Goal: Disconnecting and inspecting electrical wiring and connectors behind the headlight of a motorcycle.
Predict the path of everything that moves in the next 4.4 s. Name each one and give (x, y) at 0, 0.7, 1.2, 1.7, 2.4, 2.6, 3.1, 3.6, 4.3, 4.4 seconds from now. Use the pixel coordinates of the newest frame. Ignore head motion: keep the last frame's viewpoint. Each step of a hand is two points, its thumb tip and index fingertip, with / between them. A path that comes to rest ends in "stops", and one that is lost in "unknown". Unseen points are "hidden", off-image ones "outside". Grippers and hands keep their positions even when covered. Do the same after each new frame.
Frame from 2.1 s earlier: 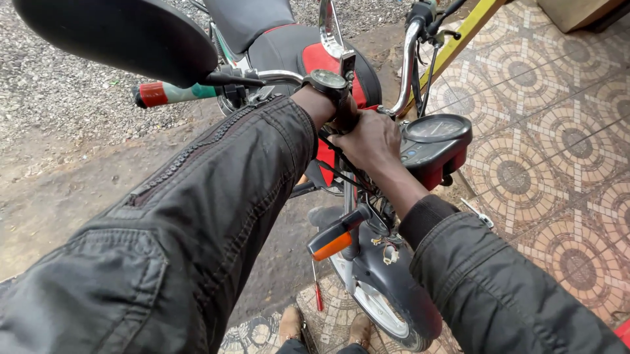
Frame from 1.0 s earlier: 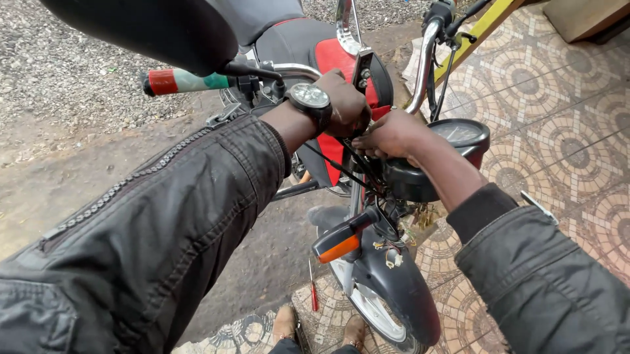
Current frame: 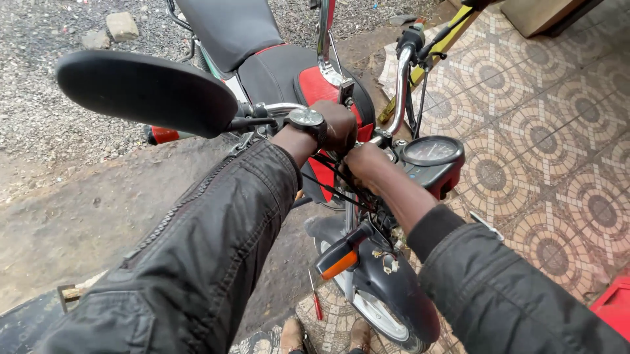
left hand: (347, 149)/(349, 145) (346, 147)/(349, 144) (346, 145)/(342, 140) (347, 146)/(346, 142) (340, 150)/(336, 143) (342, 151)/(336, 144) (345, 148)/(339, 144) (331, 154)/(325, 145) (330, 134)/(324, 135) (330, 133)/(324, 135)
right hand: (348, 157)/(344, 165) (340, 174)/(348, 173) (346, 148)/(341, 153) (346, 149)/(340, 153) (345, 152)/(349, 156) (340, 156)/(347, 158) (340, 159)/(345, 161) (348, 153)/(347, 149) (334, 165)/(337, 141) (335, 165)/(337, 141)

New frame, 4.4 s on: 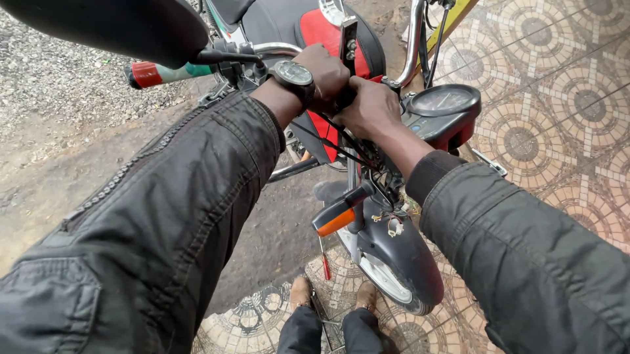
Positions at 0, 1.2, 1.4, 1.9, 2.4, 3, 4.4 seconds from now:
chrome and black metal mounting bracket: (345, 25) (345, 23) (344, 21) (349, 39) (347, 24) (345, 20) (354, 25)
left hand: (335, 85)/(328, 87) (332, 99)/(329, 90) (331, 96)/(325, 92) (327, 99)/(329, 93) (336, 105)/(334, 89) (343, 101)/(339, 90) (351, 108)/(347, 102)
right hand: (335, 117)/(339, 91) (344, 109)/(344, 95) (339, 115)/(342, 99) (346, 110)/(342, 99) (343, 104)/(343, 95) (353, 95)/(349, 88) (382, 90)/(378, 80)

